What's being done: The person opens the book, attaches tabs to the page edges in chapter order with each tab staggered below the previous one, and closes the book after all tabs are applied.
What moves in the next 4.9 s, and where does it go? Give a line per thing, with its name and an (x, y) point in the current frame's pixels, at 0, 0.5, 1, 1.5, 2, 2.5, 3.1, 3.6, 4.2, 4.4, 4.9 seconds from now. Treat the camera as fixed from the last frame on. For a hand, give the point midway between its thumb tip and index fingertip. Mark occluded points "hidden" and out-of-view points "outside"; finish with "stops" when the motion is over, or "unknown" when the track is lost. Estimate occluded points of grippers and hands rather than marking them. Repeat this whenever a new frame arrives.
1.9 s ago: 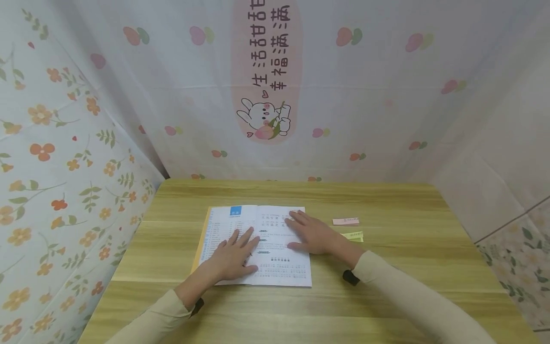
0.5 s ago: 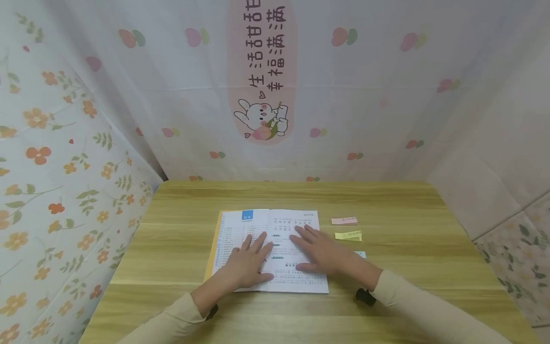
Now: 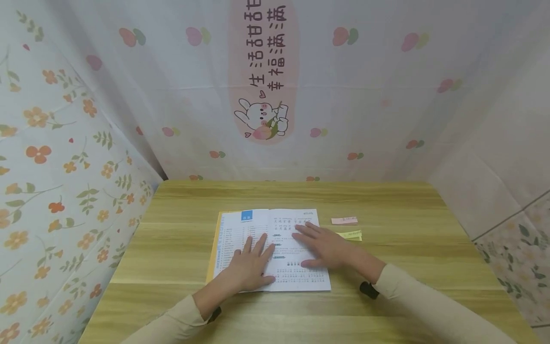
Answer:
left hand: (277, 264) (278, 264) (275, 259) (272, 251) (274, 240) (288, 237) (294, 251) (286, 262) (279, 266) stops
right hand: (299, 250) (299, 250) (299, 249) (305, 239) (323, 227) (340, 226) (349, 225) (356, 220) (353, 221) stops

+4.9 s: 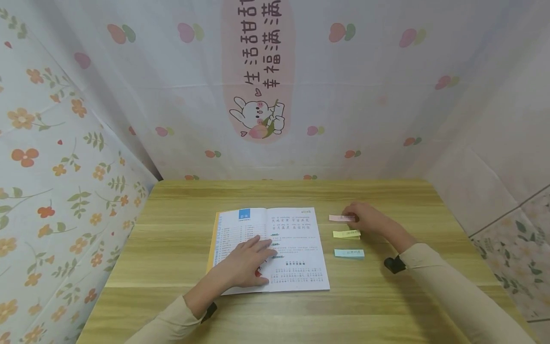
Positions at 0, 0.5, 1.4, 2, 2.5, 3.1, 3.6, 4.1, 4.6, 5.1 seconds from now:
pink sticky tab pad: (342, 218) (343, 218) (345, 216) (343, 215) (342, 215) (337, 219) (332, 224) (322, 231) (311, 237) (303, 244)
right hand: (349, 222) (350, 222) (353, 219) (352, 218) (350, 219) (345, 223) (340, 227) (329, 235) (319, 241) (312, 248)

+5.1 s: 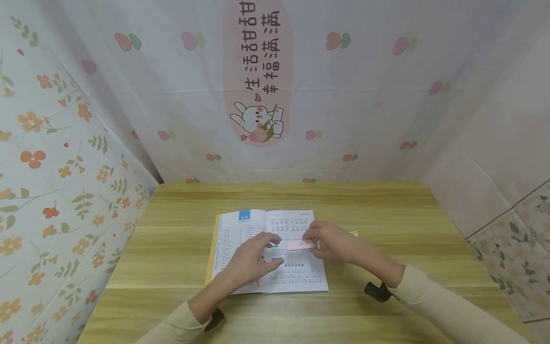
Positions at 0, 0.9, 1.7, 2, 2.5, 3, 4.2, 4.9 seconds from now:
pink sticky tab pad: (302, 245) (296, 254) (296, 255) stops
left hand: (285, 252) (290, 260) stops
right hand: (311, 248) (306, 258) (305, 259) (306, 257) (306, 256) (307, 257) (306, 261) (303, 261)

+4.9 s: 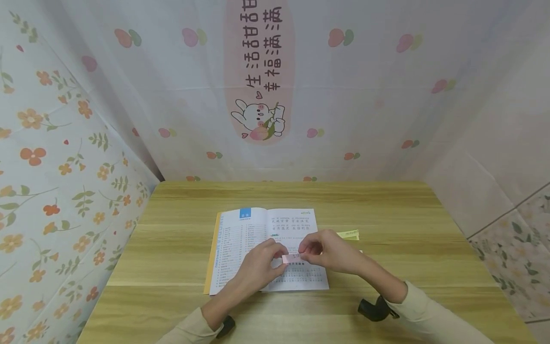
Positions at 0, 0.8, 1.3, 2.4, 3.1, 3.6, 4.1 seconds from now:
pink sticky tab pad: (297, 258) (291, 255) (289, 253) (280, 249) (282, 239) (290, 229) (300, 222)
single pink sticky tab: hidden (295, 247) (302, 247) (318, 242) (332, 230) (333, 235) (328, 251)
left hand: (290, 263) (285, 259) (284, 258) (274, 254) (276, 243) (284, 232) (296, 224)
right hand: (304, 260) (311, 249) (317, 250) (333, 244) (343, 234) (346, 238) (339, 253)

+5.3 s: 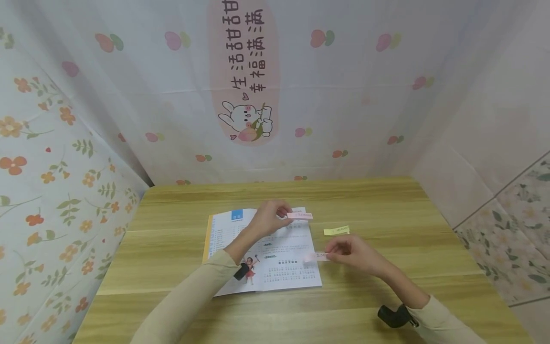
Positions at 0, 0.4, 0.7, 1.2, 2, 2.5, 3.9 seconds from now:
pink sticky tab pad: (300, 216) (299, 216) (304, 214) (309, 212) (319, 212) (322, 215) (326, 217)
single pink sticky tab: (318, 256) (325, 256) (332, 254) (348, 249) (362, 245) (362, 243) (346, 236)
left hand: (295, 217) (295, 218) (299, 216) (304, 213) (315, 213) (318, 217) (309, 224)
right hand: (330, 258) (337, 257) (343, 255) (360, 250) (375, 245) (376, 244) (359, 238)

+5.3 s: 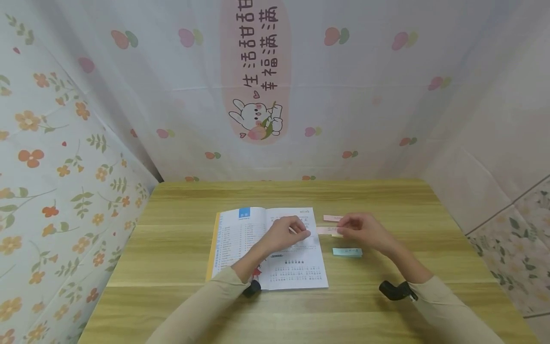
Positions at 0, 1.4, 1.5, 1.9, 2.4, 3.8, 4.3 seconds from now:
single pink sticky tab: (330, 230) (321, 232) (321, 232) (321, 226) (322, 219) (320, 212) (321, 214)
left hand: (311, 235) (312, 232) (312, 232) (312, 225) (313, 218) stops
right hand: (341, 232) (333, 233) (333, 232) (333, 228) (335, 221) (334, 214) (335, 214)

